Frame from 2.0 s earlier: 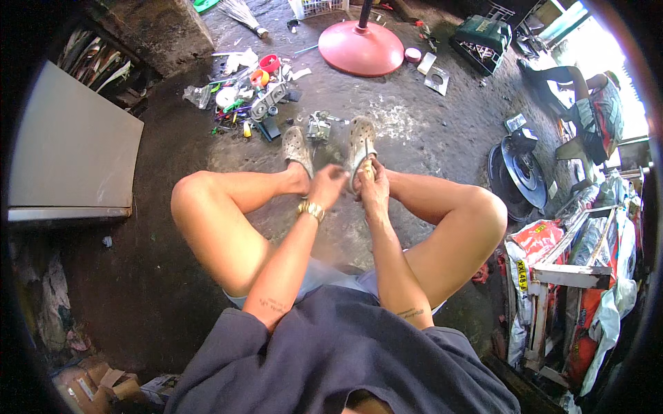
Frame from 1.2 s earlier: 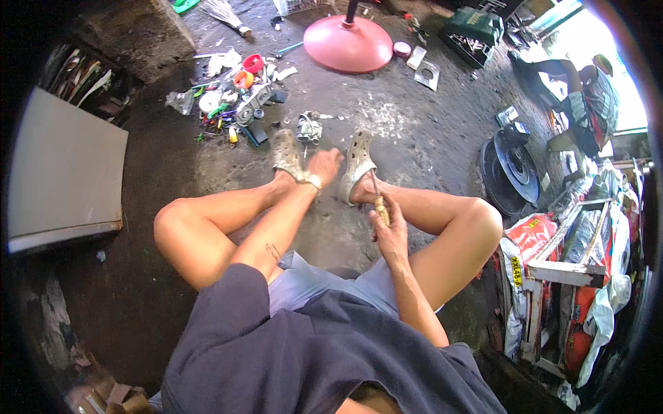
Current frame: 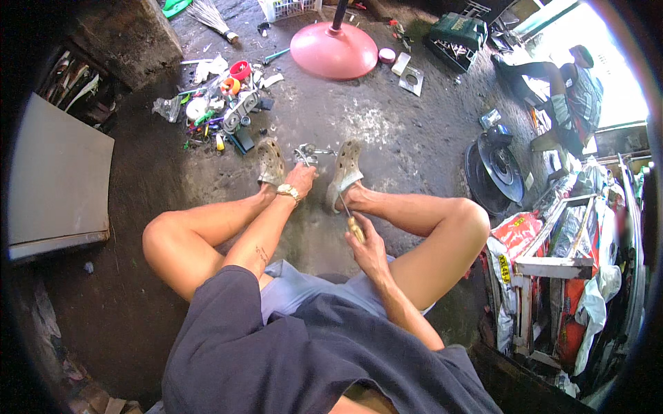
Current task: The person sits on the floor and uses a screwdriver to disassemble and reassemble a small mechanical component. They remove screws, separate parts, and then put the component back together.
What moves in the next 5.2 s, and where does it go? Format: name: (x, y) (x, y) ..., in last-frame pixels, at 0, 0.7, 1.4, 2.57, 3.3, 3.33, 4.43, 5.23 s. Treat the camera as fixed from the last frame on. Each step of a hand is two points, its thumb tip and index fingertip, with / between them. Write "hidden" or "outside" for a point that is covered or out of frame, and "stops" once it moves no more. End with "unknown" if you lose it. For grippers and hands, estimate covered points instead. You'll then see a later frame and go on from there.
wooden-handled screwdriver: (351, 221) (340, 209) (369, 243) (344, 185) (330, 163) (330, 163) (338, 168) (339, 170)
small metal fan motor: (306, 156) (308, 173) (311, 168) (310, 172) (311, 178) stops
left hand: (315, 174)/(310, 175) (322, 189)/(315, 184) (312, 175)/(307, 157) (325, 187)/(305, 173) (258, 157)/(254, 153) (260, 159)/(256, 156) (278, 163)/(276, 163) (278, 165)/(276, 163)
right hand: (348, 234)/(357, 213) (336, 221)/(343, 201) (361, 258)/(370, 236) (342, 194)/(348, 177) (332, 165)/(334, 161) (333, 165)/(334, 160) (342, 169)/(343, 168) (344, 172)/(343, 171)

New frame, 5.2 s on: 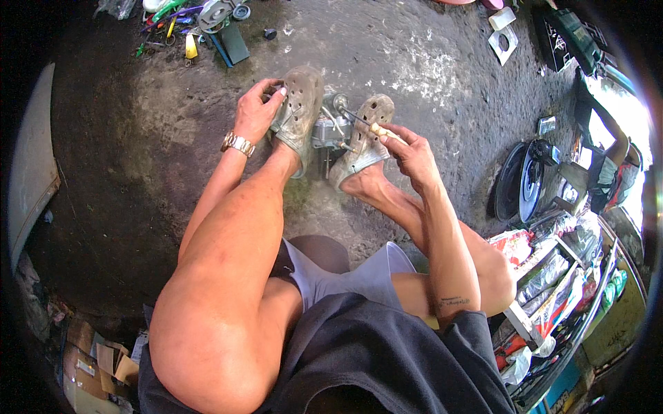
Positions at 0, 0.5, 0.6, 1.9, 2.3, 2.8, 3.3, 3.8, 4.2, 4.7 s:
wooden-handled screwdriver: (376, 128) (375, 127) (375, 127) (372, 122) (368, 113) (359, 113) (359, 112) (361, 114) stops
left hand: (284, 91)/(279, 83) (284, 91)/(279, 83) (284, 91)/(280, 83) (285, 91)/(280, 82) (287, 91)/(282, 83) (306, 70)/(303, 60) (309, 72)/(308, 65) (321, 108)/(344, 94) (325, 92)/(352, 82) (331, 96)/(343, 85)
right hand: (383, 139)/(381, 130) (380, 137)/(382, 124) (381, 137)/(382, 125) (379, 134)/(381, 120) (374, 120)/(372, 109) (379, 132)/(362, 109) (362, 122)/(375, 122) (366, 114)/(369, 119) (368, 120)/(365, 120) (369, 109)/(371, 112)

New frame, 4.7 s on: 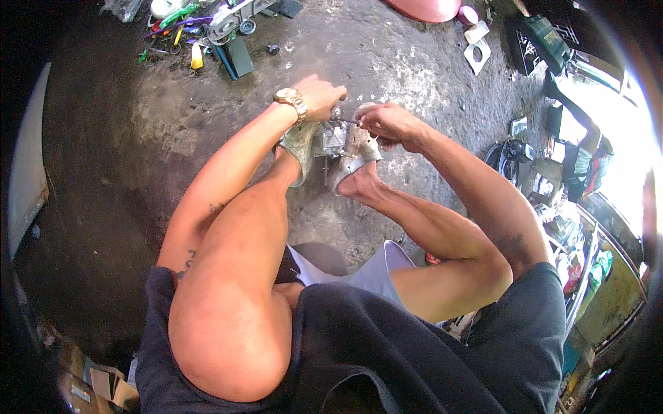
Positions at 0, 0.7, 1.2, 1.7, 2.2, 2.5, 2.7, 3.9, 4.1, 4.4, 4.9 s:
wooden-handled screwdriver: (358, 123) (352, 122) (363, 129) (364, 130) (360, 126) (358, 131) (359, 125) (365, 119) (368, 132) (371, 115) (370, 113)
left hand: (326, 110)/(336, 100) (317, 117)/(325, 111) (319, 116)/(326, 111) (320, 114)/(326, 110) (322, 111)/(337, 104) (336, 123)/(348, 111) (347, 132)/(349, 127) (358, 123)/(358, 116) (355, 128)/(356, 123) (357, 122)/(359, 116) (356, 123)/(360, 115)
right hand: (363, 121)/(364, 124) (368, 136)/(360, 126) (364, 129)/(367, 127) (367, 132)/(372, 129) (364, 131)/(371, 122) (357, 128)/(363, 141) (362, 131)/(368, 128) (370, 132)/(388, 124) (377, 122)/(384, 147) (376, 119)/(391, 110) (383, 121)/(402, 105)

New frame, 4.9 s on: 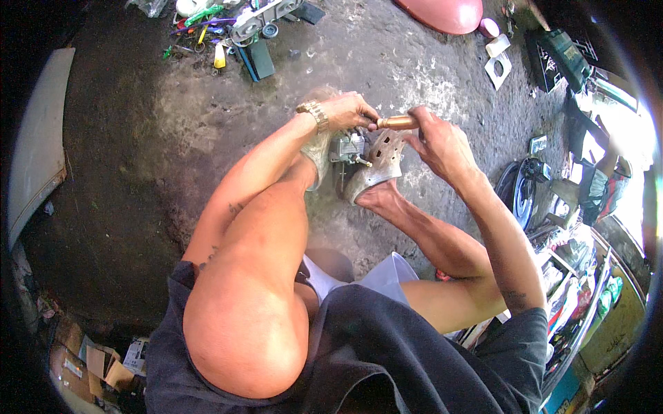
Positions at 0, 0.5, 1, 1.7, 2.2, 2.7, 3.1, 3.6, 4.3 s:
wooden-handled screwdriver: (387, 122) (389, 128) (386, 112) (342, 65) (197, 127) hidden (394, 262) (357, 220) (335, 226)
small thin metal link: hidden hidden hidden (357, 122) (500, 173) hidden hidden hidden hidden
left hand: (373, 131)/(378, 124) (370, 129)/(373, 122) (371, 119)/(370, 112) (348, 91)/(353, 92) (221, 128)/(230, 122) unknown
right hand: (398, 130)/(419, 115) (401, 127)/(419, 123) (404, 105)/(427, 104) (355, 127)/(356, 116) (515, 187)/(514, 177) (529, 318)/(537, 304) (394, 259)/(399, 243) (356, 221)/(361, 214) (363, 176)/(376, 174)

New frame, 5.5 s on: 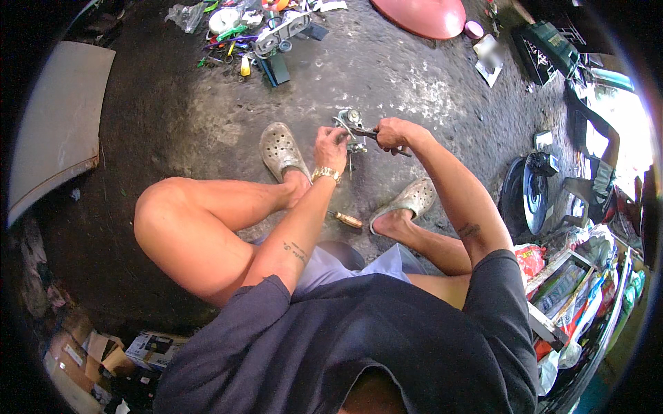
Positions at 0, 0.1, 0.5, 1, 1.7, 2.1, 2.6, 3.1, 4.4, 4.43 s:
small metal fan motor: (349, 131) (349, 131) (352, 131) (353, 128) (346, 128) (350, 130) (395, 95) (381, 86) (336, 140) (336, 139)
dark metal pliers: (373, 136) (372, 134) (370, 138) (359, 172) (351, 188) (352, 187) (348, 183) (355, 184) stops
left hand: (347, 138)/(344, 133) (347, 139)/(345, 133) (347, 136)/(344, 130) (345, 132)/(339, 126) (342, 116)/(331, 112) (333, 105)/(333, 113) (370, 107)/(364, 112) (356, 116)/(350, 111) (318, 173)/(307, 168) (321, 173)/(306, 168)
right hand: (385, 142)/(385, 149) (384, 137)/(385, 145) (366, 156)/(379, 145) (348, 182)/(354, 181) (347, 197)/(350, 195) (350, 197)/(356, 194) (349, 197)/(353, 192) (354, 199)/(361, 190) (355, 190)/(361, 189) (357, 191)/(363, 190)

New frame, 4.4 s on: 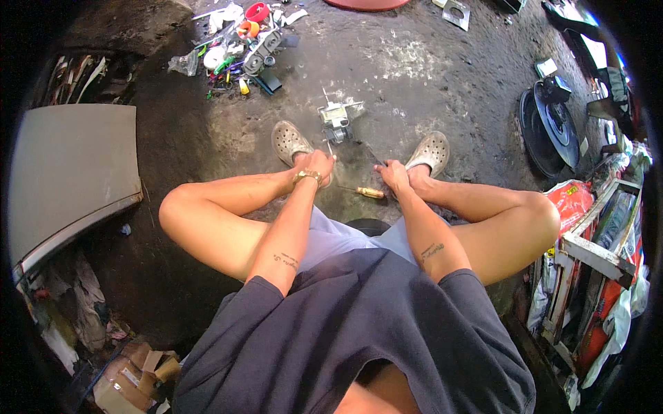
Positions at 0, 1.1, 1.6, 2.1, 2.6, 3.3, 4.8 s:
wooden-handled screwdriver: (364, 190) (364, 190) (364, 190) (364, 190) (364, 190) (356, 187) (363, 175)
small metal fan motor: (336, 118) (340, 124) (337, 127) (348, 156) (348, 155) (336, 145) (352, 155)
dark metal pliers: (373, 156) (392, 142) (386, 135) (387, 154) (384, 162) (391, 146) hidden
left hand: (334, 153)/(322, 154) (349, 121)/(324, 121) (320, 110)/(346, 112) (341, 120)/(364, 141) (342, 120)/(364, 140) (313, 128)/(344, 131) (337, 139)/(355, 144)
right hand: (375, 164)/(383, 163) (386, 157)/(386, 154) (385, 145)/(385, 145) (395, 183)/(406, 178) (407, 186)/(408, 183) (363, 179)/(367, 167) (365, 180)/(374, 169)

